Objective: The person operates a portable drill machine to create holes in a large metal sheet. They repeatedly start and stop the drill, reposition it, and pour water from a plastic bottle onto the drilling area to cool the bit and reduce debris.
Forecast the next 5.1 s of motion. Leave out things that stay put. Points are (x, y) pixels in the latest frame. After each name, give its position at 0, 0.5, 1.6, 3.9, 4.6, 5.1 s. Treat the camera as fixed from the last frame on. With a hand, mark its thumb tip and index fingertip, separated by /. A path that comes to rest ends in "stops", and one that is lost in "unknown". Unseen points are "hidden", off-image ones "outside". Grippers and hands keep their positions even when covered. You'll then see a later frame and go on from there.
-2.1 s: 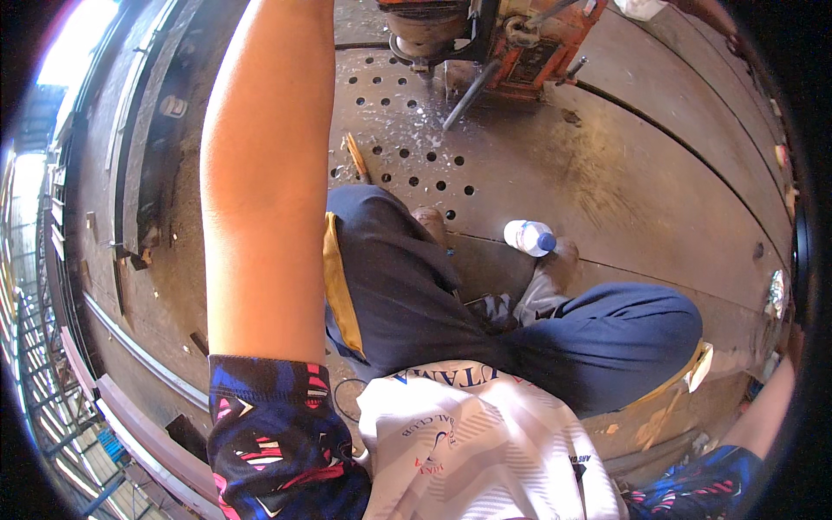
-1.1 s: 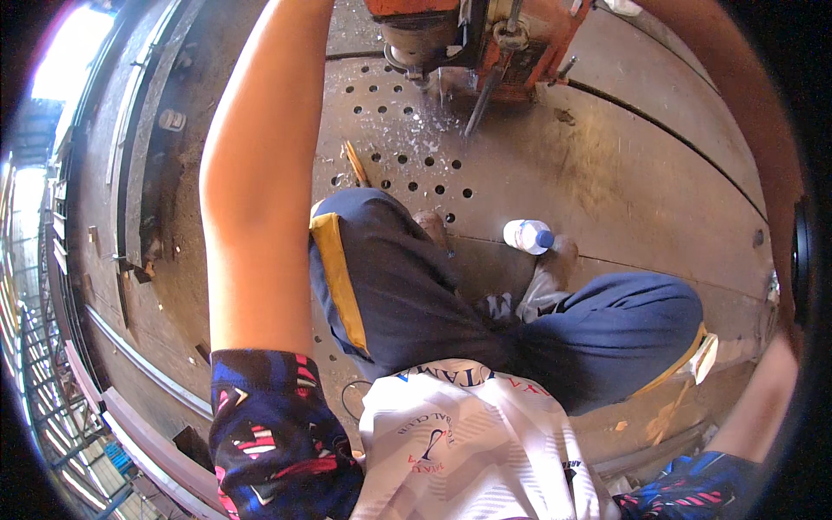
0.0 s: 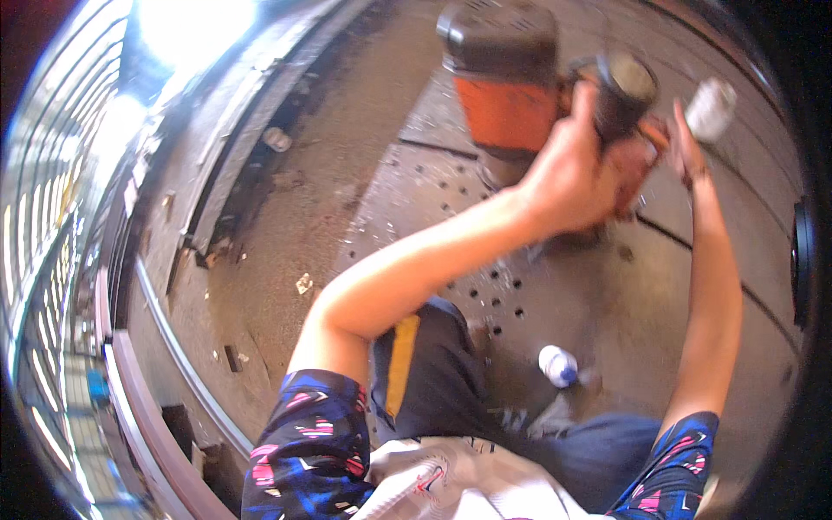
orange magnetic drill press: (553, 130) (570, 121) (587, 164) hidden (577, 156) (575, 151)
left hand: (649, 152)/(627, 100) (652, 158)/(629, 108) (626, 119)/(616, 109) (378, 218)/(384, 222) (501, 235)/(501, 216) (479, 204)/(463, 193)
right hand: (693, 113)/(665, 124) (648, 170)/(645, 169) (765, 224)/(744, 234) unknown

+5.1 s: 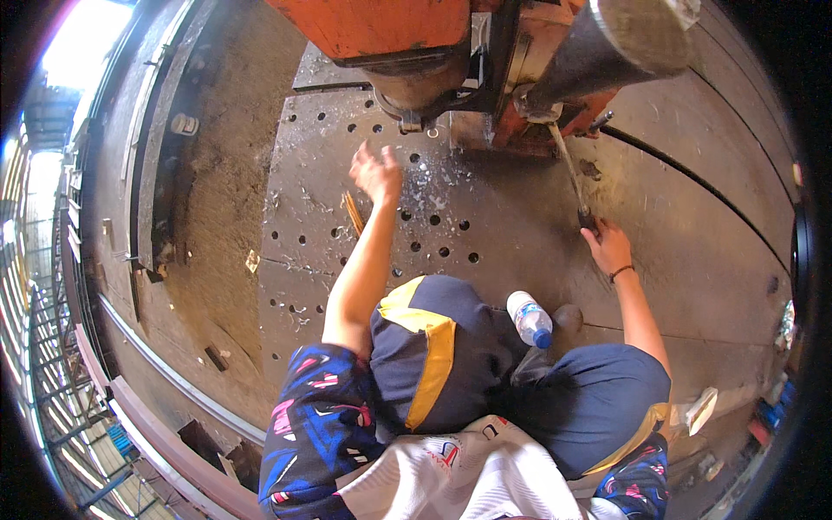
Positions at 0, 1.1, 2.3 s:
left hand: (389, 149)/(367, 141) (220, 99)/(277, 37) (313, 133)/(318, 129)
right hand: (585, 230)/(595, 220) (601, 7)/(566, 21) (729, 210)/(740, 184)

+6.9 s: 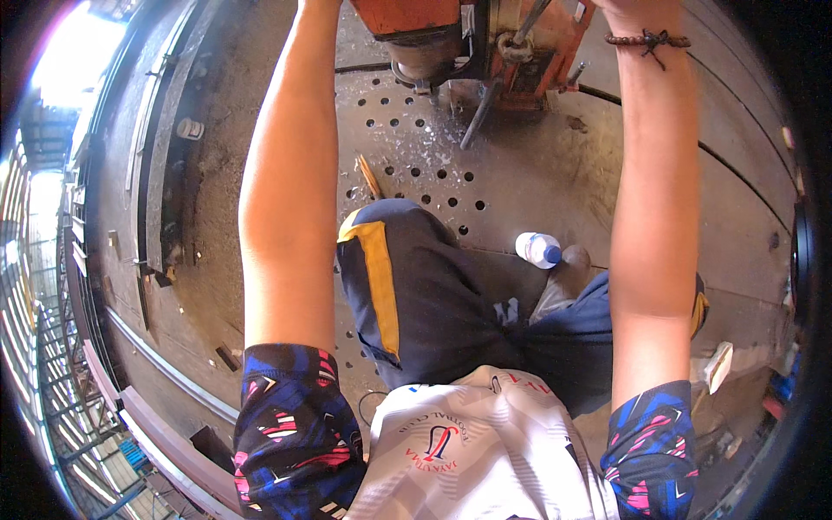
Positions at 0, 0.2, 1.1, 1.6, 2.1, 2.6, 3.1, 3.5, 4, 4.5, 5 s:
orange magnetic drill press: (478, 45) (475, 40) outside (489, 26) outside (482, 28) (447, 44) (440, 43) (435, 41) (431, 43) (466, 41)

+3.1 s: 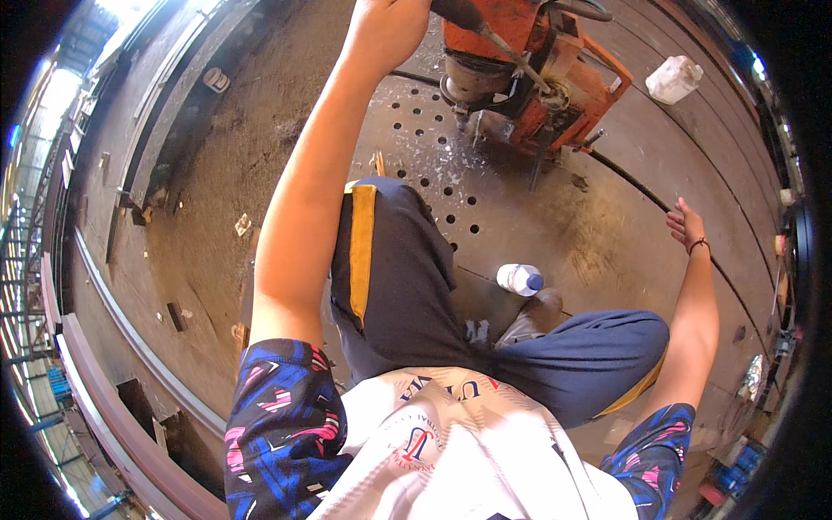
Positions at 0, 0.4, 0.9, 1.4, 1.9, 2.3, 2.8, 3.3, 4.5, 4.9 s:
orange magnetic drill press: (523, 71) (518, 69) (516, 65) (513, 65) (521, 79) (530, 102) (524, 95) (526, 76) (518, 76) (510, 78)
left hand: outside outside outside outside (360, 110)/(366, 123) (433, 160)/(429, 148) (451, 138)/(439, 118) (362, 67)/(388, 50) (376, 100)/(395, 103) (417, 137)/(428, 140)
right hand: (680, 195)/(674, 204) (678, 198)/(673, 207) (674, 198)/(672, 206) (626, 8)/outside (691, 103)/(680, 87) (579, 218)/(572, 224) (571, 217)/(560, 217) (643, 228)/(632, 225) (605, 75)/(587, 83) (606, 78)/(588, 83)

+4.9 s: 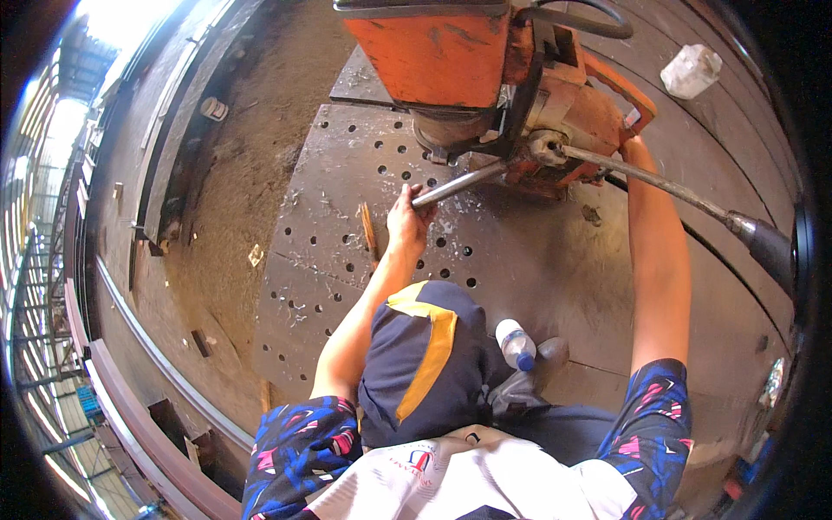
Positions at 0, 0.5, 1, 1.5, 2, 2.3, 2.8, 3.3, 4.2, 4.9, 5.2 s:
orange magnetic drill press: (507, 101) (514, 100) (489, 184) (467, 150) (468, 148) (458, 182) (486, 143) (507, 253) (537, 116) (545, 223) (525, 213)
left hand: (403, 186)/(418, 186) (454, 199)/(466, 213) (298, 7)/outside outside (308, 4)/outside (293, 90)/(274, 37) (272, 20)/outside (476, 29)/outside unknown

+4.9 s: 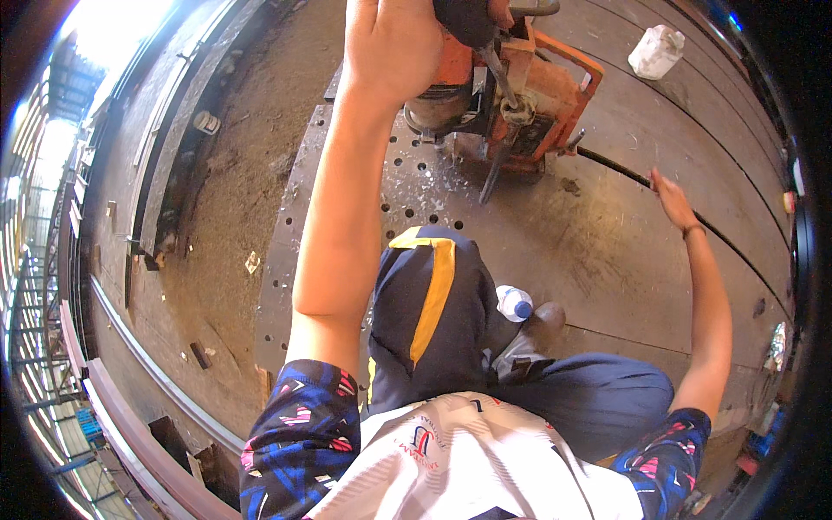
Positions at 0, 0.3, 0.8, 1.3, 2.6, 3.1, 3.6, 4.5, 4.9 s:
orange magnetic drill press: (491, 94) (482, 101) (477, 99) (467, 100) (502, 102) (511, 101) (508, 101) (469, 88) (483, 89)
left hand: outside outside (317, 19)/(362, 38) (306, 31)/(350, 42) (434, 182)/(431, 160) (435, 165)/(421, 144) (440, 175)/(441, 157) (434, 187)/(432, 166) (435, 171)/(427, 151)
right hand: (653, 172)/(651, 180) (620, 265)/(626, 262) (605, 289)/(613, 275) (595, 281)/(603, 265) (568, 230)/(548, 234) (571, 233)/(552, 238) (569, 231)/(550, 236) (558, 232)/(541, 236) (562, 232)/(542, 242)

